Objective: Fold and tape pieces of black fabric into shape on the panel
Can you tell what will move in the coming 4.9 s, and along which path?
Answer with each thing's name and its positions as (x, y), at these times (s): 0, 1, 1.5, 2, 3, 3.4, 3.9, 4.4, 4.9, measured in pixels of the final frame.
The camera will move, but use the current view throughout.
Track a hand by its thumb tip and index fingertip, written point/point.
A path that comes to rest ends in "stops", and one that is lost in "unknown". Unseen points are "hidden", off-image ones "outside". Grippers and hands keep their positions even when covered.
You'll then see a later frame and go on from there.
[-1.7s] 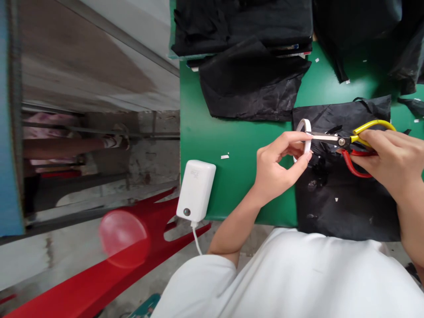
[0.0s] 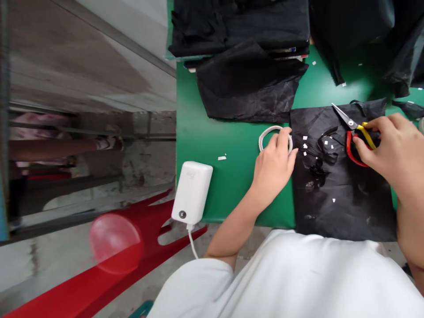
narrow black fabric strip: (327, 141) (332, 141) (330, 149) (338, 143) (323, 159) (322, 161) (322, 162) (321, 168) (328, 172)
left hand: (294, 150)/(291, 133) (301, 147)/(304, 143) (317, 158)/(316, 146) (315, 155)/(319, 145) (320, 160)/(322, 159) (321, 161)/(323, 160) (321, 162)/(322, 161) (325, 169)/(323, 163) (335, 178)/(326, 166)
right hand: (356, 138)/(369, 128) (337, 144)/(331, 145) (336, 153)/(331, 154) (343, 149)/(348, 163) (327, 160)/(327, 166) (325, 163)/(323, 166) (324, 164)/(322, 168) (323, 173)/(323, 177) (330, 170)/(328, 176)

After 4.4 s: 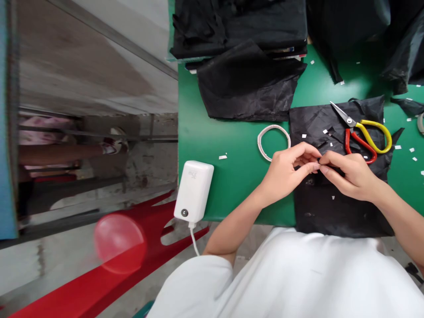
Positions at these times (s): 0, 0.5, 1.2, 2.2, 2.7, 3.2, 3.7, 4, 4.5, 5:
narrow black fabric strip: (319, 164) (326, 168) (327, 170) (343, 160) (341, 168) (343, 170) (344, 170) (344, 172) (340, 169) (340, 168)
left hand: (323, 166)/(321, 160) (333, 174)/(324, 162) (331, 168)/(324, 174) (342, 168)/(339, 167) (339, 169)/(336, 174) (340, 172)/(337, 178) (340, 171)/(335, 178) (341, 172)/(334, 180) (340, 170)/(335, 178) (340, 169)/(335, 177)
right hand: (321, 170)/(322, 173) (328, 166)/(326, 173) (331, 170)/(330, 176) (345, 167)/(346, 173) (342, 170)/(344, 178) (344, 172)/(346, 181) (345, 172)/(343, 180) (345, 174)/(342, 181) (342, 171)/(341, 179) (342, 170)/(343, 179)

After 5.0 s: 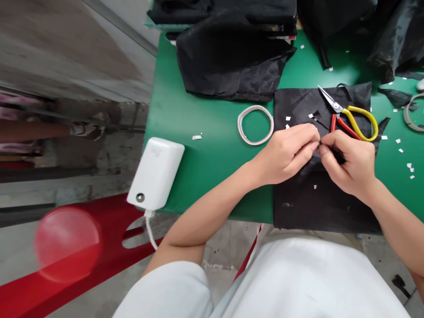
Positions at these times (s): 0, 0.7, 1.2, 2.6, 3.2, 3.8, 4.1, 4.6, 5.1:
narrow black fabric strip: (320, 144) (340, 130) (329, 136) (313, 133) (320, 142) (321, 142) (322, 140) (323, 140) (328, 144)
left hand: (319, 145)/(314, 155) (326, 170)/(326, 178) (323, 139)/(326, 138) (331, 136)/(311, 141) (327, 138)/(313, 140) (322, 143)/(320, 144) (321, 145)/(325, 146) (329, 147)/(323, 147) (329, 153)/(325, 151)
right hand: (323, 148)/(323, 157) (340, 130)/(335, 131) (327, 139)/(338, 118) (316, 161)/(311, 171) (317, 147)/(321, 151) (323, 140)/(325, 149) (320, 142)/(329, 140) (325, 139)/(324, 138) (331, 138)/(328, 143)

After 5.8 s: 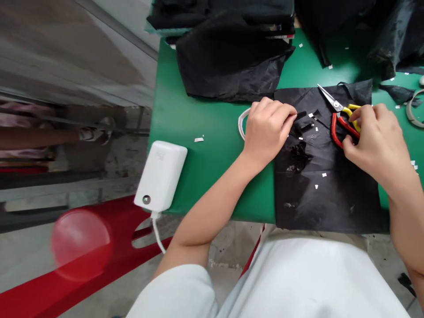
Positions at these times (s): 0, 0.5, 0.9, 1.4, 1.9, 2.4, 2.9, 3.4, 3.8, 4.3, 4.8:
white tape roll: (250, 125) (250, 125) (259, 119) (254, 110) (297, 95) (332, 111) (335, 115) (319, 119) (322, 143) (320, 137) (301, 119)
scissors with red and yellow handles: (338, 106) (337, 108) (370, 81) (359, 99) (353, 104) (354, 101) (354, 101) (354, 101) (353, 105) (391, 86) (352, 115)
left hand: (297, 116)/(295, 118) (297, 113)/(296, 116) (268, 132)/(265, 125) (267, 123)/(266, 122) (312, 119)/(309, 103) (323, 153)/(341, 144) (326, 154)/(348, 120) (322, 144)/(327, 110) (326, 148)/(332, 115) (325, 148)/(325, 117) (308, 130)/(308, 100)
right hand: (348, 136)/(349, 122) (352, 137)/(354, 117) (372, 129)/(363, 115) (382, 119)/(380, 106) (372, 124)/(373, 111) (342, 139)/(359, 98) (334, 146)/(337, 136) (353, 119)/(345, 113) (373, 130)/(375, 111) (360, 116)/(384, 113) (331, 145)/(368, 129)

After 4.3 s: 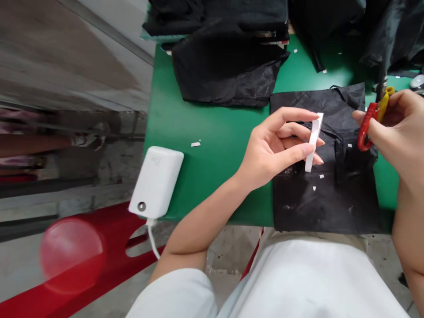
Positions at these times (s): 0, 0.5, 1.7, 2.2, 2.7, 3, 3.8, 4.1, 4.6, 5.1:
white tape roll: (313, 142) (295, 125) (300, 123) (261, 99) (254, 122) (256, 126) stops
scissors with red and yellow handles: (382, 90) (345, 119) hidden (349, 106) (346, 106) (349, 109) stops
narrow black fabric strip: (340, 153) (340, 153) (340, 153) (340, 153) (340, 153) (327, 131) (321, 132) (317, 139) stops
left hand: (320, 152)/(319, 121) (303, 134)/(302, 106) (308, 139)/(308, 126) (275, 118)/(284, 104) (271, 128)/(278, 113) (288, 122)/(297, 121) (312, 138)/(313, 137) (312, 135)/(307, 130) (313, 141)/(310, 135) (312, 136)/(312, 134)
right hand: (354, 119)/(377, 116) (327, 147)/(362, 131) unknown

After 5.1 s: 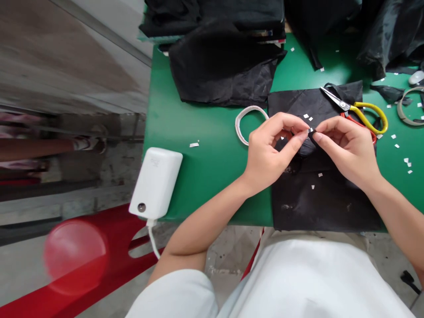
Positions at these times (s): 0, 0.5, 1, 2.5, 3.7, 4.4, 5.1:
narrow black fabric strip: (311, 136) (313, 137) (312, 135) (311, 140) (312, 146) stops
left hand: (309, 134)/(308, 132) (313, 142)/(312, 129) (320, 138)/(306, 136) (314, 139)/(309, 135) (318, 139)/(311, 147) (313, 140)/(307, 147) (313, 145)/(311, 152)
right hand: (310, 138)/(315, 138) (312, 139)/(316, 138) (313, 139)/(315, 140) (314, 139)/(313, 143) (314, 140)/(319, 149) (319, 142)/(319, 137) (317, 145)/(317, 152)

